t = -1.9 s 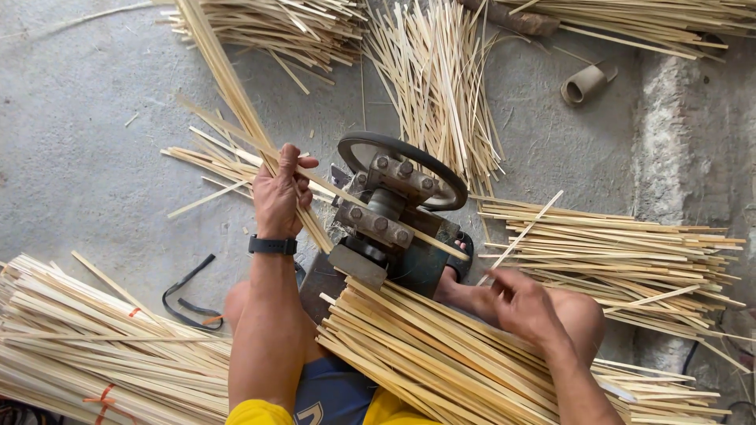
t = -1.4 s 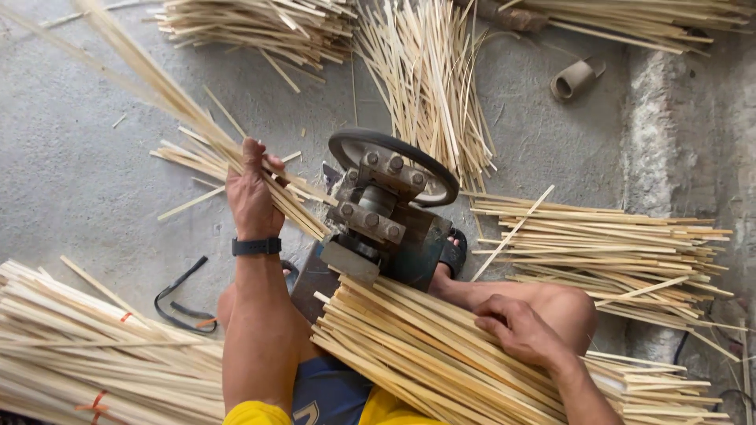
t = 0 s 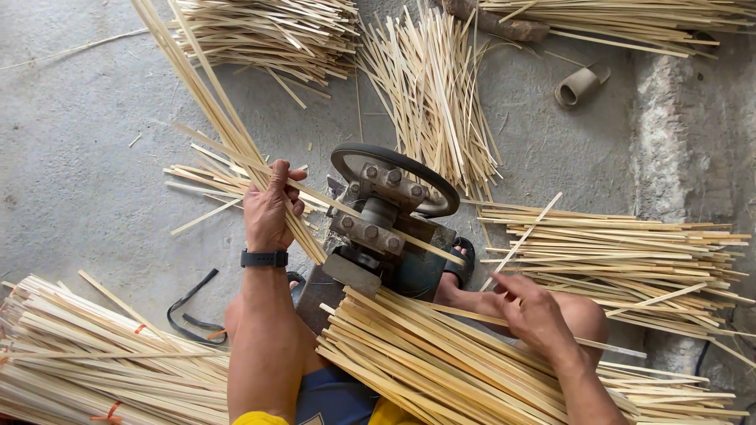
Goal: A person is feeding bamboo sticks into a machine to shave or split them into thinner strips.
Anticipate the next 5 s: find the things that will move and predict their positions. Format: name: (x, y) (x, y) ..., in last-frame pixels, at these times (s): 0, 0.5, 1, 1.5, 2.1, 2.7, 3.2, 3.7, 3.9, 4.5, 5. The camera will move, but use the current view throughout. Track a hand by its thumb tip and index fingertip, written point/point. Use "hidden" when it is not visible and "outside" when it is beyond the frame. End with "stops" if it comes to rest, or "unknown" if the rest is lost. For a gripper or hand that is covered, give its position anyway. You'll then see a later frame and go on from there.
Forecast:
fanned bunch of shaved bamboo strips: (230, 128) (160, 140) (230, 123) (182, 124) (211, 118) (229, 122) (172, 125) (214, 120) (221, 122) (205, 125) (181, 131)
thin bamboo strip: (520, 326) (534, 305) (330, 202) (159, 130) hidden hidden hidden hidden hidden hidden hidden
thin bamboo strip: hidden hidden hidden (519, 319) (513, 274) (212, 142) (173, 152) hidden hidden hidden hidden
thin bamboo strip: hidden hidden hidden hidden hidden hidden (532, 317) (505, 278) (466, 262) (177, 128) hidden
thin bamboo strip: hidden hidden hidden hidden hidden hidden hidden hidden hidden (519, 316) (446, 253)
left hand: (277, 163)/(284, 167) (227, 166)/(247, 167) (274, 161)/(279, 167) (240, 157)/(255, 159) (275, 161)/(270, 156) (274, 156)/(280, 158) (234, 158)/(249, 155) (272, 161)/(271, 161) (280, 164)/(278, 162) (253, 159)/(265, 161) (246, 159)/(254, 166)
right hand: (492, 294)/(492, 272) (530, 307)/(528, 296) (488, 296)/(486, 279) (514, 325)/(513, 319) (489, 274)/(494, 263) (477, 324)/(477, 319) (521, 322)/(520, 313) (481, 279)/(490, 276) (471, 273)/(483, 270) (505, 325)/(500, 316) (467, 269)/(468, 256)

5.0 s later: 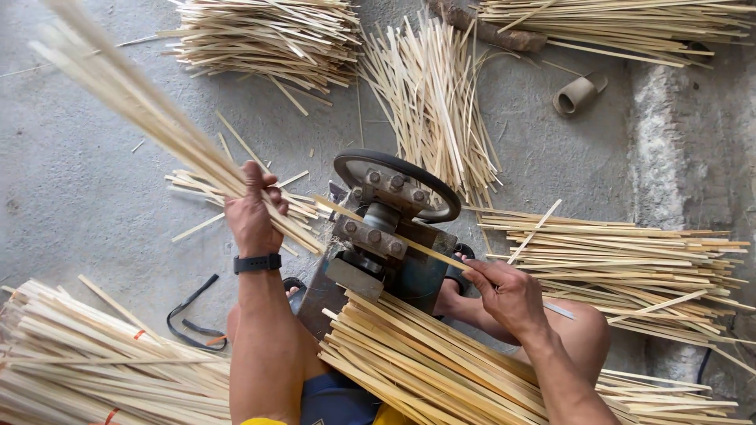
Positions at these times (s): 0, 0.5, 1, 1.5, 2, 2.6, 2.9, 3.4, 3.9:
fanned bunch of shaved bamboo strips: (183, 139) (231, 135) (196, 137) (230, 139) (220, 140) (192, 139) (193, 143) (179, 149) (188, 135)
thin bamboo strip: (446, 259) (199, 138) hidden hidden hidden hidden hidden hidden hidden
thin bamboo strip: hidden hidden (530, 327) (457, 265) (186, 139) hidden hidden hidden hidden
thin bamboo strip: hidden hidden hidden hidden hidden hidden hidden (528, 309) (435, 253)
left hand: (247, 166)/(255, 173) (277, 164)/(280, 169) (251, 162)/(261, 170) (291, 170)/(281, 165) (273, 166)/(276, 168) (256, 160)/(265, 170) (251, 160)/(259, 170) (254, 165)/(254, 166) (264, 167)/(252, 167)
right hand: (468, 274)/(468, 262) (473, 343)/(468, 341) (513, 334)/(517, 321) (471, 283)/(479, 266) (467, 343)/(467, 339) (496, 333)/(490, 317) (499, 341)/(495, 329) (517, 318)/(512, 301) (483, 283)/(485, 267)

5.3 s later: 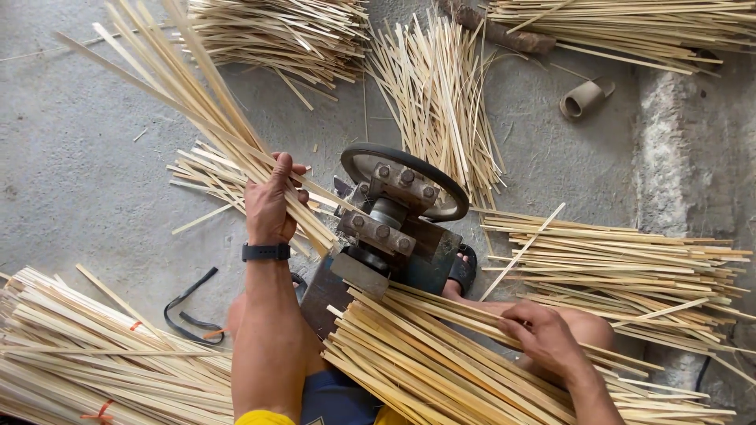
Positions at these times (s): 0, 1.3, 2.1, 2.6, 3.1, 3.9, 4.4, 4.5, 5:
fanned bunch of shaved bamboo strips: (222, 128) (194, 136) (171, 142) (205, 129) (210, 130) (221, 136) (170, 142) (163, 143) (177, 140)
thin bamboo strip: hidden hidden (512, 338) (489, 278) (195, 127) hidden hidden hidden hidden
thin bamboo strip: hidden hidden hidden hidden (511, 335) (355, 215) hidden hidden hidden
thin bamboo strip: hidden hidden hidden hidden hidden hidden (505, 344) (516, 337) (501, 285)
left hand: (280, 156)/(280, 156) (257, 158)/(256, 157) (234, 156)/(236, 153) (282, 164)/(267, 157) (274, 160)/(269, 157) (285, 164)/(275, 159) (241, 162)/(247, 163) (236, 162)/(242, 162) (250, 163)/(243, 161)
right hand: (501, 326)/(502, 322) (496, 333)/(495, 310) (513, 350)/(510, 339) (505, 293)/(504, 276) (503, 344)/(502, 338) (505, 317)/(510, 295) (500, 351)/(499, 348) (515, 345)/(514, 337) (516, 298)/(515, 284)

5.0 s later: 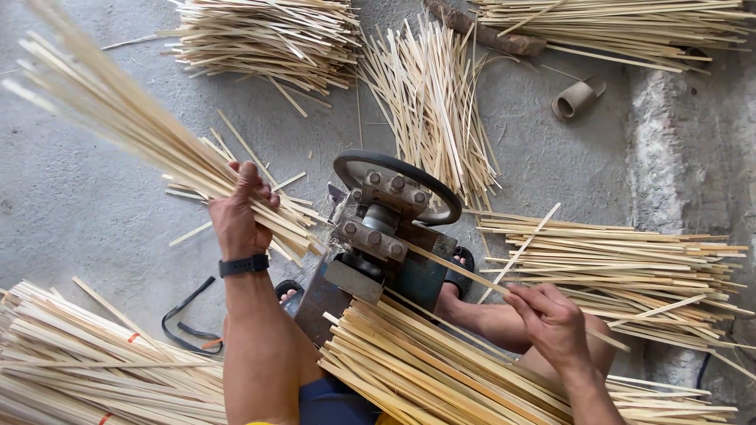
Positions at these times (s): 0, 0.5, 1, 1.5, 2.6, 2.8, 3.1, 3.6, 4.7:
fanned bunch of shaved bamboo strips: (171, 144) (209, 140) (188, 138) (108, 191) (167, 148) (175, 150) (186, 140) (193, 145) (184, 136)
thin bamboo strip: (496, 287) (197, 137) hidden hidden hidden hidden hidden hidden hidden
thin bamboo strip: hidden hidden hidden (543, 311) (521, 329) (546, 322) (540, 310) (400, 246) hidden
left hand: (244, 167)/(238, 165) (271, 167)/(263, 163) (260, 159)/(259, 159) (166, 173)/(176, 179) (222, 163)/(229, 169) (236, 164)/(230, 162) (263, 170)/(245, 160) (266, 170)/(249, 161) (251, 170)/(237, 164)
right hand: (511, 300)/(510, 286) (485, 349)/(483, 346) (491, 352)/(488, 346) (526, 312)/(522, 299) (527, 341)/(526, 328) (551, 335)/(551, 323) (548, 323)/(547, 310) (499, 299)/(503, 278) (512, 309)/(512, 293)

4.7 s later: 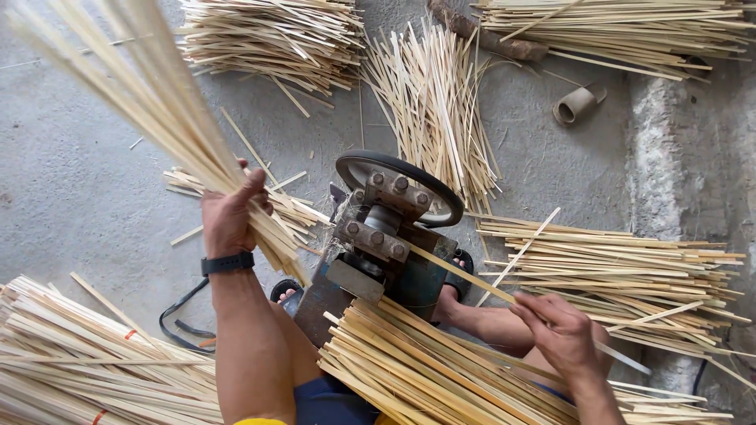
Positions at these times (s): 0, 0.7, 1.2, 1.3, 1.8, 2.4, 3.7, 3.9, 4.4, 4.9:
fanned bunch of shaved bamboo strips: (189, 136) (179, 148) (201, 148) (214, 149) (204, 148) (209, 151) outside outside outside hidden
thin bamboo strip: hidden (529, 331) (477, 280) (432, 258) (187, 134) hidden hidden hidden hidden hidden
thin bamboo strip: hidden hidden hidden hidden (519, 339) (429, 255) hidden hidden hidden hidden
left hand: (255, 169)/(242, 163) (228, 158)/(238, 161) (267, 173)/(251, 164) (276, 176)/(260, 165) (252, 168)/(248, 159) (270, 176)/(255, 165) outside outside/(511, 374) (403, 351)/(421, 335) outside
right hand: (516, 310)/(516, 294) (523, 341)/(521, 333) (499, 296)/(501, 281) (490, 291)/(493, 272) (509, 342)/(507, 336) (481, 287)/(484, 273) outside outside outside outside

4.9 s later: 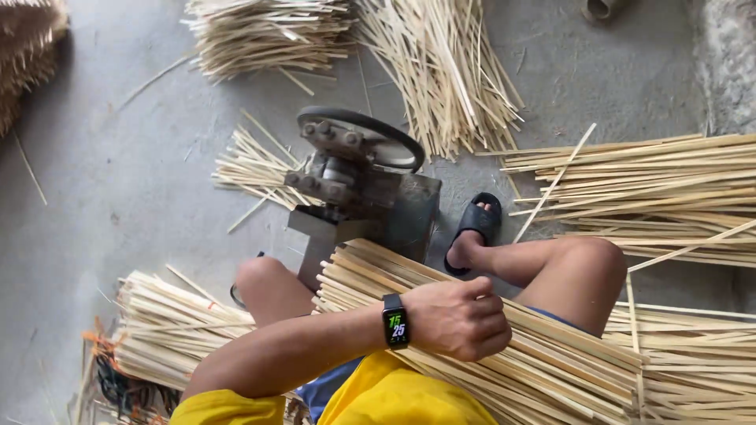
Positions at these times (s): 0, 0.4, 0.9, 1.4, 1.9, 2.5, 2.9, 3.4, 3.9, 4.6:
thin bamboo strip: hidden hidden (478, 298) (463, 256) (184, 165) (119, 166) (131, 160) (181, 149) (155, 145) (150, 152)
thin bamboo strip: hidden hidden hidden hidden hidden hidden (503, 291) (410, 233) (136, 163) (155, 153)
thin bamboo strip: hidden hidden hidden hidden hidden hidden hidden hidden (466, 289) (495, 264)
left hand: (492, 335)/(488, 327) (406, 342)/(408, 333) (281, 287)/(276, 280) (242, 235)/(237, 224) (231, 169)/(241, 160) (182, 191)/(193, 177) (173, 199)/(188, 184) (238, 183)/(243, 179) (202, 173)/(219, 174) (199, 178)/(217, 182)
right hand: (715, 355)/(727, 347) (438, 296)/(439, 288) (454, 294)/(456, 286) (458, 262)/(455, 247) (457, 309)/(457, 300) (444, 313)/(453, 304) (509, 297)/(511, 284) (461, 260)/(470, 247) (466, 298)/(464, 287) (502, 273)/(503, 263)

